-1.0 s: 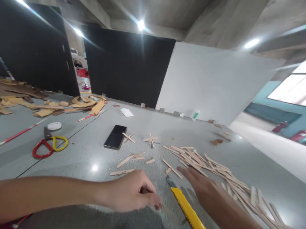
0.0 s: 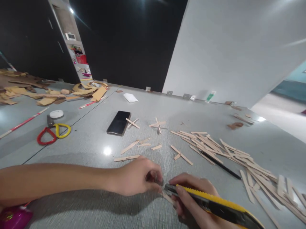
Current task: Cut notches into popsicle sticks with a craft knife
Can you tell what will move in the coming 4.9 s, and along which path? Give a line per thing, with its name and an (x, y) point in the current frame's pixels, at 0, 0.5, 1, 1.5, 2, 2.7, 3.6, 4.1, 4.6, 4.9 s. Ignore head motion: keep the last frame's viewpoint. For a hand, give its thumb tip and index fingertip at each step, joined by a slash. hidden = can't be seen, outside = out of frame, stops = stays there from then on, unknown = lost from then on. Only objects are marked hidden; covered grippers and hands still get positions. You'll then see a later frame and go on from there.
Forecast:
yellow and black craft knife: (215, 204) (207, 203) (205, 207) (201, 217) (207, 204) (205, 197) (208, 203) (212, 201) (206, 201) (208, 205)
wooden popsicle stick: (165, 195) (162, 193) (163, 194) (162, 192) (165, 187) (167, 185) stops
left hand: (162, 194)/(160, 191) (160, 191)/(161, 193) (159, 189)/(161, 193) (158, 189)/(159, 194) (162, 206)/(167, 194) (160, 211)/(180, 196) (157, 218)/(179, 193) (156, 220)/(178, 193) (158, 218)/(180, 192) (160, 217)/(179, 193)
right hand: (175, 183)/(170, 187) (171, 185)/(169, 198) (171, 189)/(167, 197) (166, 190)/(167, 199) (172, 181)/(169, 189) (171, 173)/(174, 188) (172, 179)/(173, 187) (172, 171)/(177, 191) (171, 178)/(171, 185) (173, 180)/(171, 184)

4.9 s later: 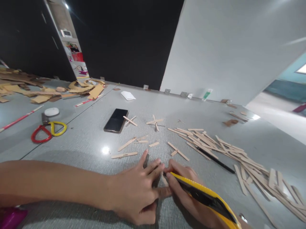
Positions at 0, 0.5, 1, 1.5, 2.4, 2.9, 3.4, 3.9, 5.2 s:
yellow and black craft knife: (203, 196) (209, 192) (208, 191) (206, 190) (209, 192) (204, 180) (208, 199) hidden (171, 175)
right hand: (170, 175)/(168, 179) (170, 168)/(173, 185) (171, 168)/(173, 184) (170, 170)/(170, 178) (170, 167)/(173, 183) (168, 165)/(173, 181) (167, 175)/(166, 182) unknown

